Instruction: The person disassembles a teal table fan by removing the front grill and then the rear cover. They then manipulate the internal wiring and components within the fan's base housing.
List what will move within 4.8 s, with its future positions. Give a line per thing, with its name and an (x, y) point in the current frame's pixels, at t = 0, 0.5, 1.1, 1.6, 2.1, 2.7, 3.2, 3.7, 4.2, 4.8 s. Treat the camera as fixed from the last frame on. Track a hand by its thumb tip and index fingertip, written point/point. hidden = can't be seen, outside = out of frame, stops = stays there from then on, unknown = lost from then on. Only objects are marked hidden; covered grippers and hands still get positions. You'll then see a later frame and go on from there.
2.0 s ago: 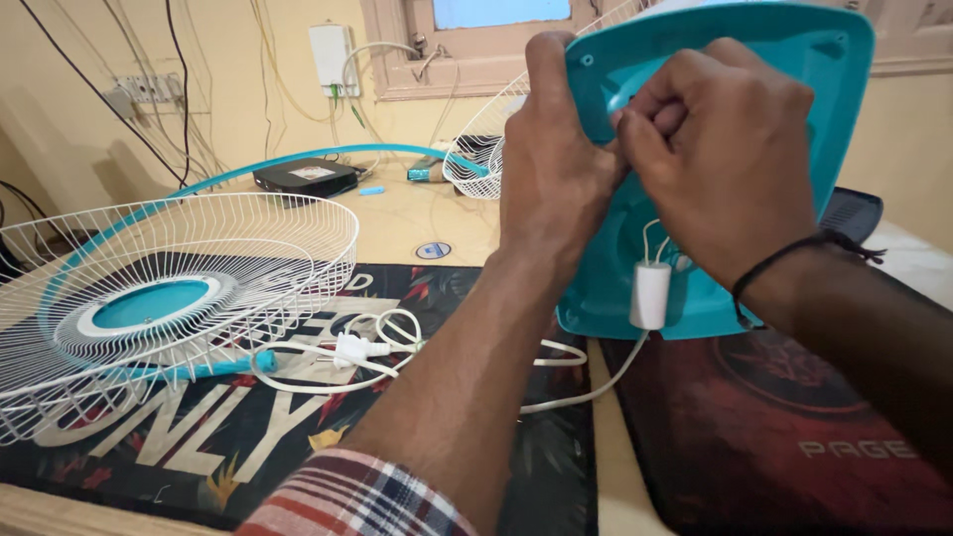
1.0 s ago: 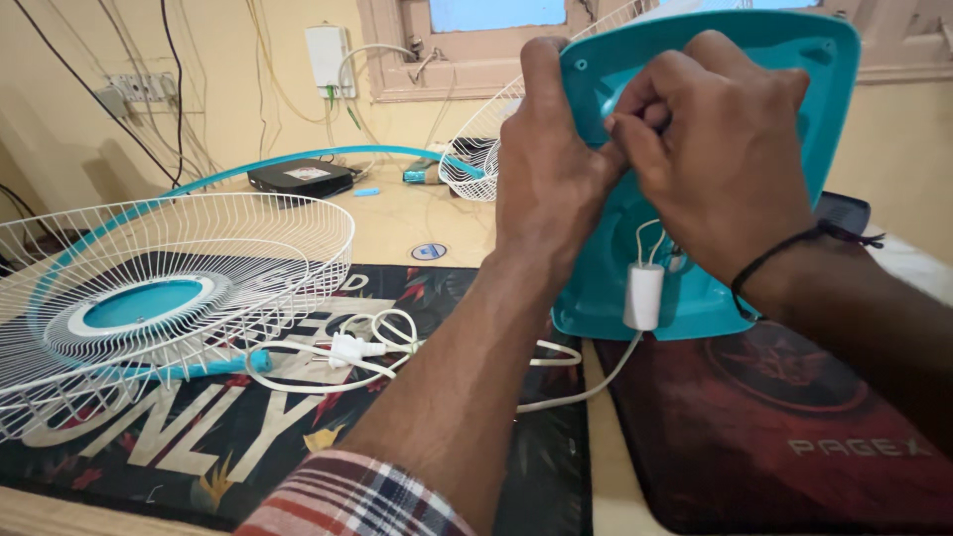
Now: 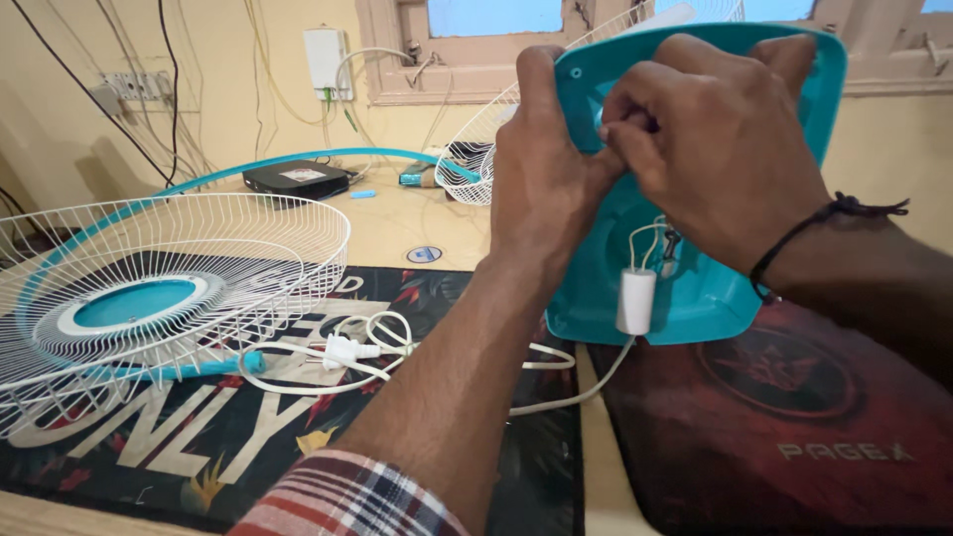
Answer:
teal fan base housing: (688, 185) (693, 185) (693, 184) (698, 184) (691, 177) (692, 177) (696, 177) (696, 181) (696, 185) (713, 181)
small silver screw: hidden hidden hidden (832, 280) (832, 280) (832, 280) (817, 286) (848, 259) (885, 239) (889, 160)
left hand: (638, 127)/(565, 61) (633, 125)/(564, 55) (677, 138)/(573, 56) (684, 135)/(582, 62) (686, 133)/(586, 52) (686, 131)/(582, 57) (687, 133)/(581, 55) (690, 135)/(577, 43) (686, 139)/(573, 38) (675, 153)/(539, 56)
right hand: (609, 126)/(628, 131) (610, 124)/(638, 133) (846, 185)/(852, 175) (913, 271)/(919, 269) (855, 272)/(853, 266) (830, 275)/(832, 266) (809, 287)/(813, 285) (840, 263)/(841, 263) (864, 247)/(858, 239) (849, 166)/(834, 166)

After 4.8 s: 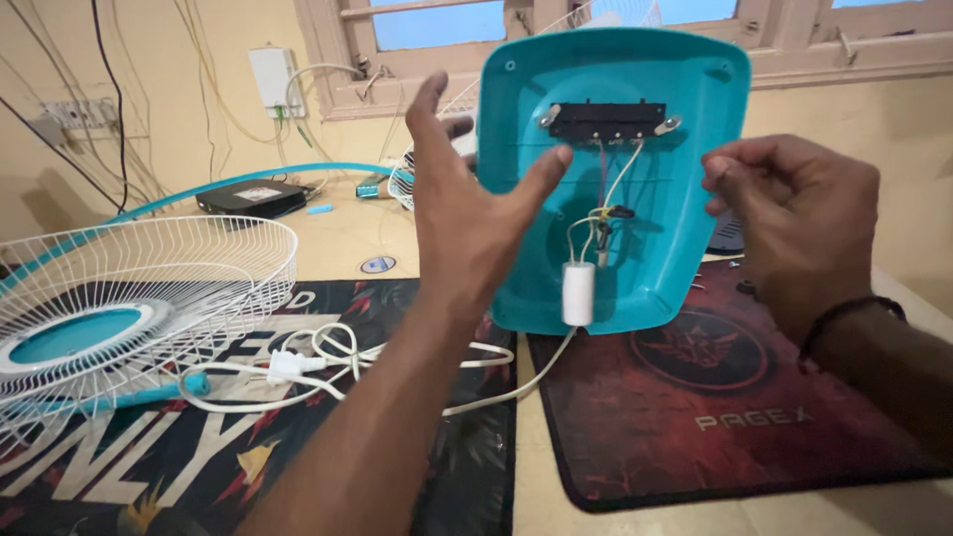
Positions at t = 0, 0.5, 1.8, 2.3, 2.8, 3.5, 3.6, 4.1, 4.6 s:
white capacitor with wire bundle: (578, 293) (576, 295) (591, 189) (589, 186) (587, 187) (590, 205) (592, 209) (594, 207) (591, 219)
left hand: (565, 160)/(438, 78) (605, 305)/(553, 257) (585, 210)/(579, 178) (584, 203)/(558, 170) (582, 207)/(564, 187) (579, 232)/(569, 200) (577, 240)/(568, 205) (586, 238)/(579, 169) (629, 260)/(591, 197)
right hand: (721, 162)/(712, 163) (699, 187)/(697, 183) (689, 198)/(687, 184) (686, 156)/(701, 130) (698, 171)/(691, 183) (671, 227)/(661, 213) (668, 230)/(659, 216) (671, 227)/(661, 233) (645, 242)/(627, 248)

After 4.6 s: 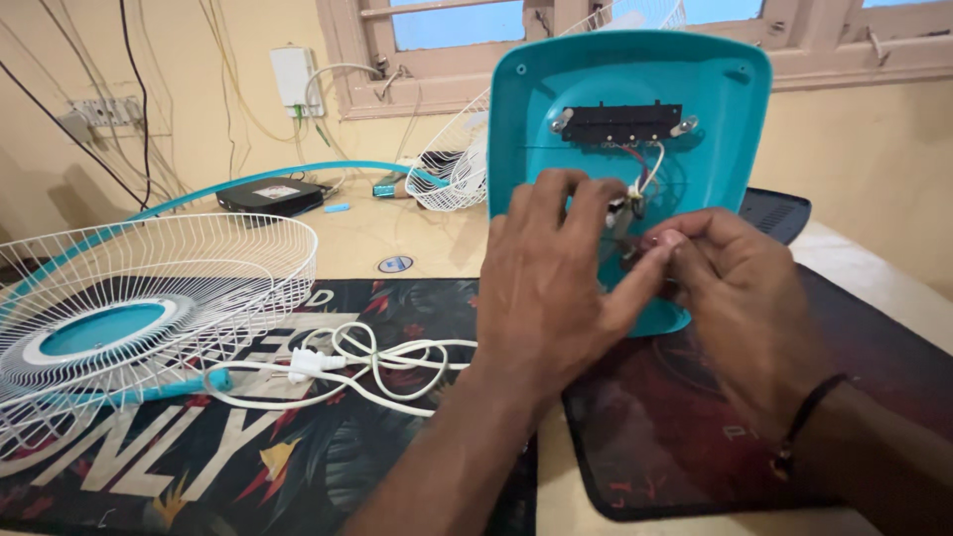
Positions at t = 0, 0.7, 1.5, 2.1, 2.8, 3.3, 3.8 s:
white capacitor with wire bundle: (615, 216) (617, 214) (627, 214) (641, 191) (634, 188) (633, 183) (635, 177)
small silver screw: hidden hidden hidden (683, 190) (671, 223) (663, 225) (655, 224)
left hand: (656, 259)/(618, 193) (607, 207)/(594, 185) (629, 213)/(608, 202) (634, 207)/(623, 171) (632, 199)/(616, 170) (636, 196)/(615, 166) (634, 190)/(612, 156)
right hand: (670, 240)/(651, 246) (666, 234)/(654, 238) (666, 213)/(653, 220) (702, 194)/(686, 202) (681, 236)/(679, 225) (676, 237)/(675, 225) (660, 232)/(660, 224)

